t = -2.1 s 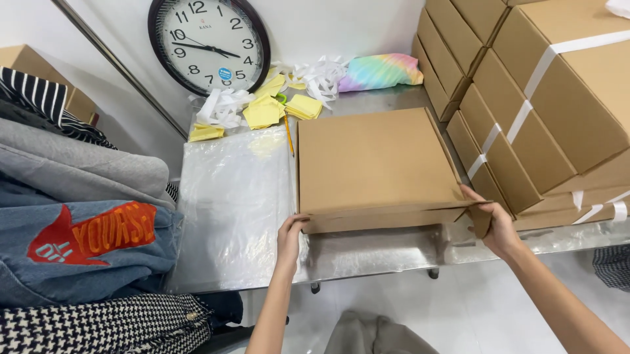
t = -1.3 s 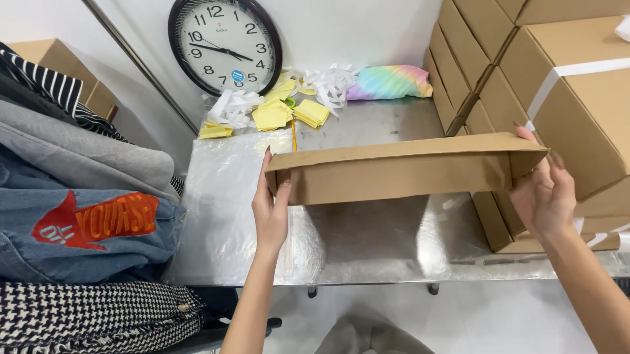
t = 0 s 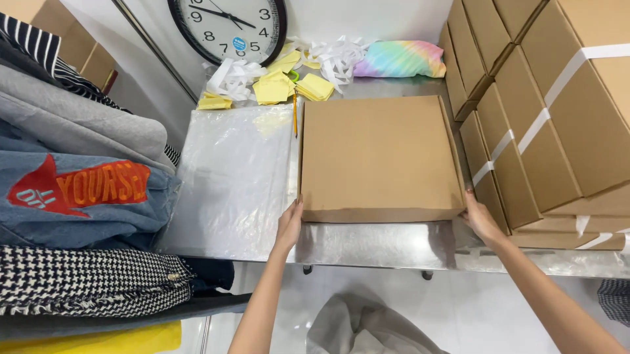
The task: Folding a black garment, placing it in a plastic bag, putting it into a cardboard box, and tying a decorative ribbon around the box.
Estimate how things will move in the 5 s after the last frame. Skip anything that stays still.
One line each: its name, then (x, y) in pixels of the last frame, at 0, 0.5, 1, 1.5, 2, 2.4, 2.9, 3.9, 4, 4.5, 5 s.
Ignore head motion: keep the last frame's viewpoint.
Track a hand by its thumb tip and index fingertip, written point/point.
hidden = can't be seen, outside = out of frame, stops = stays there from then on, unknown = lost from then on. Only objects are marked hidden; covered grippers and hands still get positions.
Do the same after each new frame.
flat brown cardboard box: (380, 159) (393, 169) stops
long white ribbon: (233, 80) (233, 80) (233, 80) (233, 80) (236, 80) (224, 73) (334, 126) (356, 190) (352, 188) (340, 181) (361, 140)
left hand: (300, 199)/(299, 197) (279, 178)/(275, 177) (247, 153)/(244, 150) (247, 148)/(249, 144) (256, 135)/(261, 135) (250, 106)/(271, 113) (279, 105)/(287, 100) (322, 172)/(330, 181) (331, 181)/(337, 188) (257, 144)/(286, 139) (290, 145)/(287, 150)
right hand: (464, 181)/(461, 198) (413, 156)/(402, 148) (272, 122)/(269, 125) (246, 117)/(243, 112) (246, 114)/(246, 104) (258, 99)/(259, 91) (393, 137)/(385, 140) (353, 168)/(359, 166) (347, 158)/(353, 159) (348, 188)/(357, 198) (398, 124)/(402, 140)

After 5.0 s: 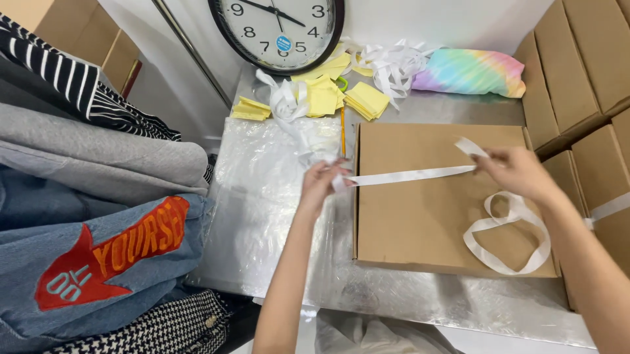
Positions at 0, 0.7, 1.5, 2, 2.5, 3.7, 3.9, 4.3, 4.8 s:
long white ribbon: (433, 174) (403, 210) (448, 193) (430, 201) (438, 200) (429, 198) (425, 196) stops
left hand: (341, 166)/(337, 172) (340, 169)/(362, 166) (382, 210)/(391, 208) (313, 170)/(338, 169) (386, 198)/(395, 199) (311, 148)/(322, 147) (253, 161)/(264, 156) (297, 149)/(269, 134) (362, 161)/(373, 148)
right hand: (474, 156)/(474, 173) (411, 211)/(420, 223) (399, 174)/(398, 184) (366, 234)/(370, 246) (386, 157)/(378, 169) (360, 179)/(368, 197) (372, 189)/(389, 204) (383, 180)/(397, 194) (368, 170)/(378, 188)

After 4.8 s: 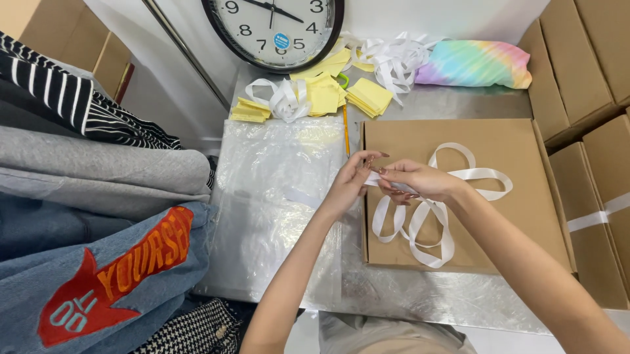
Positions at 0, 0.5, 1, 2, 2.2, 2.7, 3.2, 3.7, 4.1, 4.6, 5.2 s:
long white ribbon: (433, 202) (370, 179) (333, 197) (300, 195) (300, 195) (319, 183) (310, 193) (306, 197) (312, 207) (408, 166) (396, 171)
left hand: (370, 163)/(380, 150) (236, 174)/(241, 159) (380, 163)/(395, 154) (387, 175)/(397, 154) (390, 173)/(406, 151) (309, 174)/(318, 157) (356, 173)/(350, 181) (376, 174)/(370, 154) (406, 183)/(409, 187) (324, 164)/(331, 167) (354, 187)/(353, 192)
right hand: (376, 173)/(387, 191) (412, 173)/(429, 185) (390, 167)/(406, 183) (410, 177)/(423, 194) (407, 176)/(419, 191) (437, 182)/(451, 194) (486, 192)/(490, 204) (454, 180)/(461, 204) (437, 206)/(452, 220) (599, 162)/(600, 132) (438, 162)/(441, 167)

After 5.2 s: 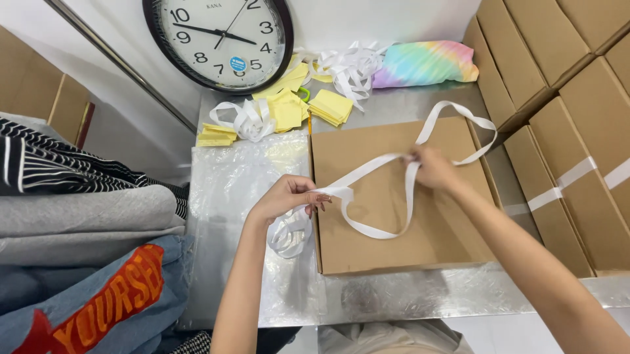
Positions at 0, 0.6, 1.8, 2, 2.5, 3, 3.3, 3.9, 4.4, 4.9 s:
long white ribbon: (364, 175) (419, 173) (355, 191) (349, 189) (388, 191) (401, 183) (400, 183) (397, 185) stops
left hand: (323, 197)/(324, 202) (369, 187)/(366, 185) (242, 218)/(242, 213) (247, 216)/(217, 189) (388, 187)/(389, 198) (343, 190)/(334, 196) (318, 189)/(316, 193) (300, 186)/(296, 201) (298, 197)/(300, 203) (313, 185)/(314, 193)
right hand: (405, 160)/(408, 164) (494, 140)/(487, 122) (395, 179)/(397, 182) (393, 180)/(395, 184) (398, 187)/(396, 186) (463, 173)/(461, 179) (490, 173)/(493, 181) (487, 174)/(491, 179) (482, 176)/(481, 182) (476, 176)/(479, 181)

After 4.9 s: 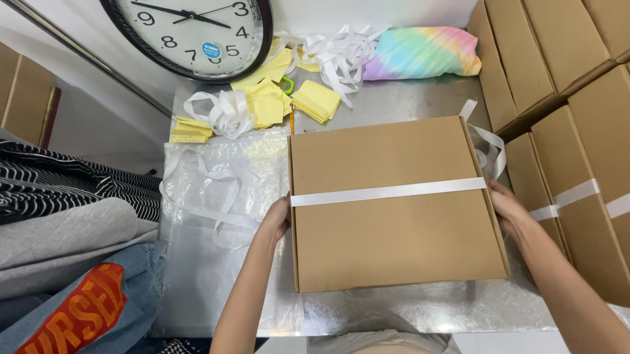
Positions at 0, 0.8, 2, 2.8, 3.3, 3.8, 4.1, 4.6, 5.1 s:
flat brown cardboard box: (392, 204) (396, 135) (438, 250) (406, 221) stops
long white ribbon: (389, 192) (394, 153) (228, 211) (234, 202) (242, 206) (247, 213) (247, 216) (248, 218) (251, 212)
left hand: (299, 187)/(301, 193) (269, 144)/(273, 151) (285, 247)/(297, 227) (296, 227)/(290, 236) (270, 228)/(276, 236) (283, 231)/(281, 232) (287, 238)/(286, 225) (288, 233)/(288, 226) (295, 212)/(259, 199)
right hand: (475, 180)/(477, 186) (487, 130)/(496, 112) (571, 208)/(571, 202) (518, 213)/(514, 208) (517, 204)/(527, 198) (516, 201)/(523, 202) (517, 199)/(526, 196) (544, 178)/(554, 171) (500, 182)/(503, 156)

